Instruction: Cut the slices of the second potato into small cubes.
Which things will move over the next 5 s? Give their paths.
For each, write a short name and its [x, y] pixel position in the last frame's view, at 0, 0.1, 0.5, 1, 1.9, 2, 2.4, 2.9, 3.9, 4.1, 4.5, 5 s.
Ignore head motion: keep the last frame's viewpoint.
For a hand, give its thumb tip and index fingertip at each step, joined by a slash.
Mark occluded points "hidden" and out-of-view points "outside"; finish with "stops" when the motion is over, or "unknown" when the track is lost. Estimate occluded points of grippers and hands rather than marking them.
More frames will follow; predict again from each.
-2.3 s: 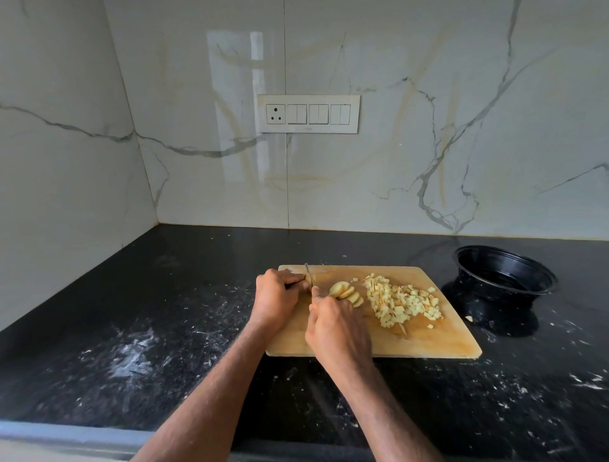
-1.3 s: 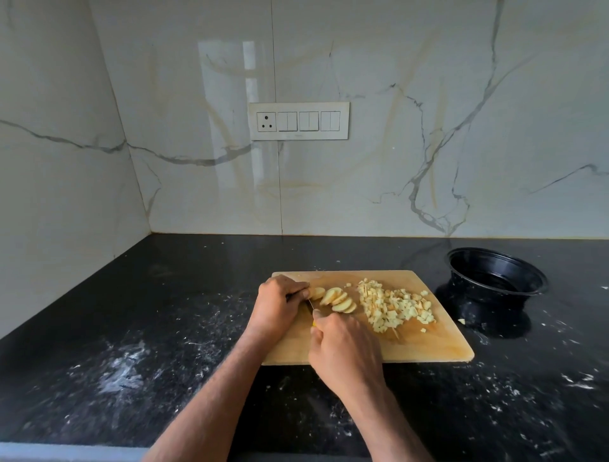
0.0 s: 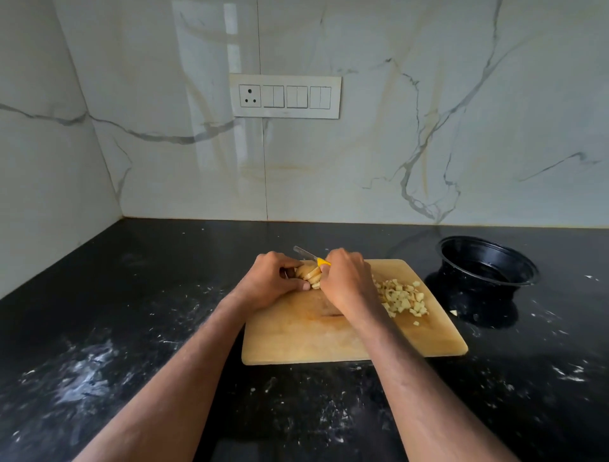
yellow-handled knife: [319, 260] [313, 257] [322, 253] [312, 252] [303, 263] [303, 264] [312, 284] [331, 310] [325, 318] [327, 315] [323, 317] [319, 313]
potato end piece: hidden hidden hidden hidden [291, 271] [292, 273] [302, 301] [297, 302] [303, 301] stops
left hand: [310, 286]/[308, 263] [308, 284]/[306, 265] [302, 273]/[303, 261] [304, 270]/[297, 256] [295, 275]/[297, 265] [291, 282]/[298, 266] [296, 298]/[297, 279] [301, 301]/[298, 296] [307, 302]/[302, 295] [307, 300]/[302, 295] [307, 301]/[306, 291] [307, 298]/[314, 283]
right hand: [324, 261]/[329, 260] [321, 257]/[326, 258] [332, 253]/[333, 258] [321, 251]/[322, 254] [306, 270]/[310, 261] [307, 272]/[310, 263] [319, 288]/[316, 279] [334, 315]/[330, 294] [331, 325]/[323, 298] [332, 324]/[327, 297] [325, 327]/[320, 298] [323, 321]/[319, 318]

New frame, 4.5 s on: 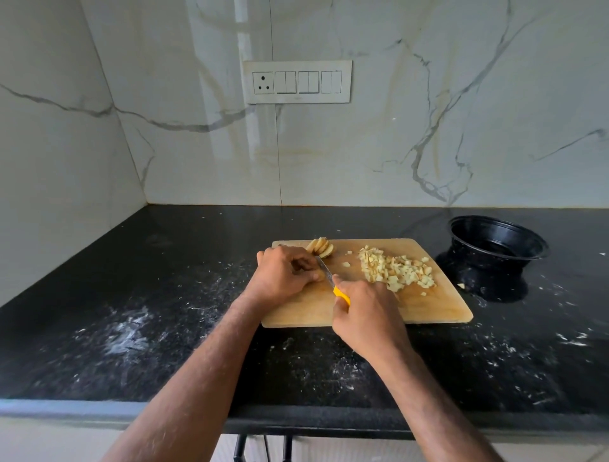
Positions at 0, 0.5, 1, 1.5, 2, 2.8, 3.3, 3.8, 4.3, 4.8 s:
yellow-handled knife: [335, 287] [331, 283] [337, 295] [344, 286] [333, 288] [328, 282] [337, 300] [332, 278] [328, 283] [325, 282]
left hand: [320, 273]/[319, 265] [320, 272]/[327, 258] [314, 273]/[331, 267] [316, 275]/[322, 251] [318, 275]/[320, 252] [319, 274]/[321, 254] [318, 272]/[328, 266] [311, 274]/[311, 254] [314, 276]/[314, 255] [316, 277]/[326, 263]
right hand: [337, 296]/[332, 270] [335, 289]/[332, 288] [345, 312]/[337, 299] [346, 296]/[341, 273] [337, 298]/[331, 278] [333, 298]/[326, 281] [341, 319]/[334, 294] [331, 290]/[329, 264] [329, 294]/[326, 271] [329, 295]/[324, 289]

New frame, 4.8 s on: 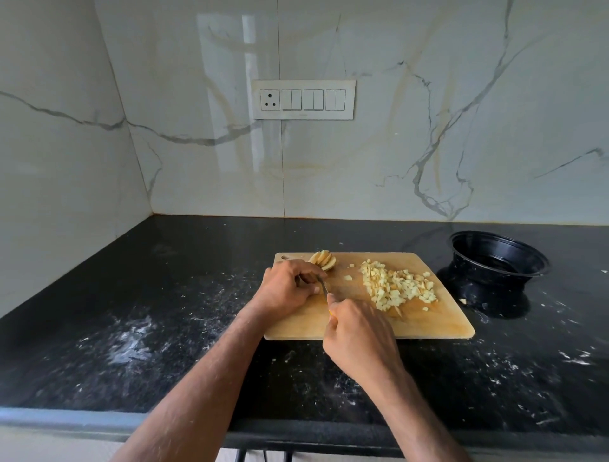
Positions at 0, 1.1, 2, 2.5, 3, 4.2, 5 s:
yellow-handled knife: [327, 295] [325, 291] [337, 320] [324, 291] [322, 293] [359, 293] [356, 302]
left hand: [318, 289]/[328, 276] [313, 292]/[312, 273] [315, 288]/[327, 274] [311, 289]/[313, 272] [311, 289]/[304, 274] [331, 290]/[338, 280] [329, 290]/[336, 289]
right hand: [332, 308]/[327, 302] [325, 302]/[322, 282] [339, 340]/[335, 313] [325, 301]/[322, 280] [325, 299]/[323, 299] [359, 303]/[358, 282] [357, 307]/[355, 285]

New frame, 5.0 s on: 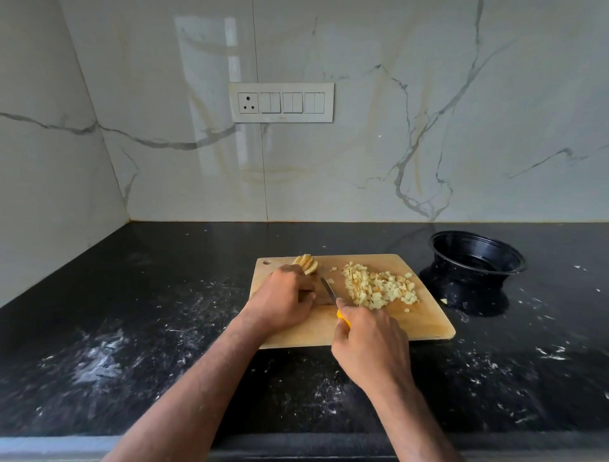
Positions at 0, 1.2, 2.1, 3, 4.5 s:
yellow-handled knife: [338, 306] [327, 300] [319, 296] [328, 304] [317, 307]
left hand: [310, 295]/[318, 293] [313, 294]/[307, 295] [311, 295]/[309, 300] [308, 292]/[307, 286] [305, 286]/[307, 283]
right hand: [339, 312]/[336, 289] [326, 321]/[322, 295] [320, 310]/[317, 301] [325, 326]/[323, 296] [317, 319]/[316, 310]

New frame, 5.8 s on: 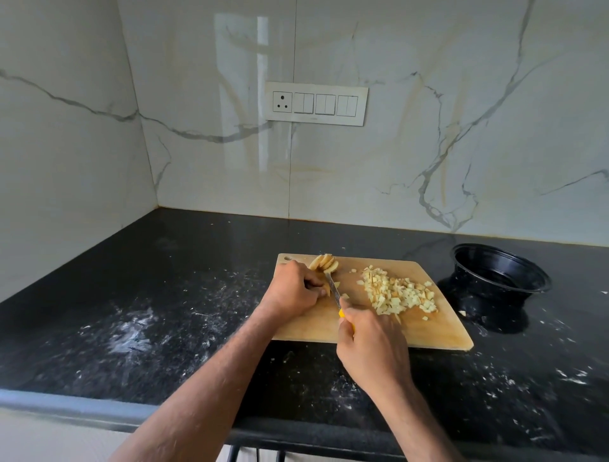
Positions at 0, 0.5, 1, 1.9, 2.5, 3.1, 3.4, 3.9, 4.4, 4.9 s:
yellow-handled knife: [340, 302] [337, 302] [334, 302] [331, 300] [361, 291] [360, 293] [361, 297] [357, 300] [348, 303] [343, 295]
single round potato slice: hidden hidden hidden hidden [311, 263] [304, 259] [324, 289] [332, 291] stops
left hand: [323, 289]/[324, 285] [322, 287]/[323, 287] [321, 287]/[322, 287] [310, 270]/[311, 277] [317, 266]/[310, 256] [294, 258]/[300, 262] [326, 275]/[329, 278] [344, 301]/[329, 289] [337, 294]/[333, 282] [336, 296]/[335, 283]
right hand: [341, 312]/[337, 308] [338, 314]/[334, 306] [336, 308]/[337, 309] [332, 317]/[328, 296] [360, 305]/[360, 284] [358, 301]/[359, 277] [359, 304]/[361, 279] [354, 309]/[355, 283] [349, 315]/[347, 292] [342, 311]/[338, 313]

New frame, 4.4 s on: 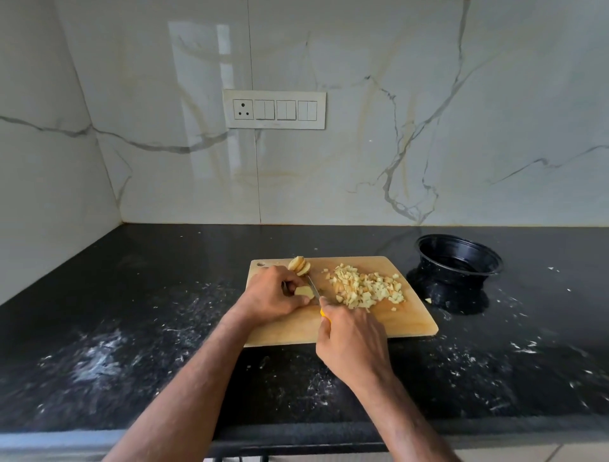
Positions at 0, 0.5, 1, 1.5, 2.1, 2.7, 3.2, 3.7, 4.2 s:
yellow-handled knife: [320, 302] [314, 295] [325, 317] [319, 305] [312, 298] [335, 317] [312, 301] [310, 303] [325, 307]
right hand: [321, 314]/[318, 292] [314, 311]/[311, 313] [332, 333]/[324, 325] [320, 315]/[318, 294] [315, 305]/[312, 307] [339, 326]/[334, 307] [314, 312]/[313, 300] [313, 314]/[310, 316] [327, 314]/[323, 300]

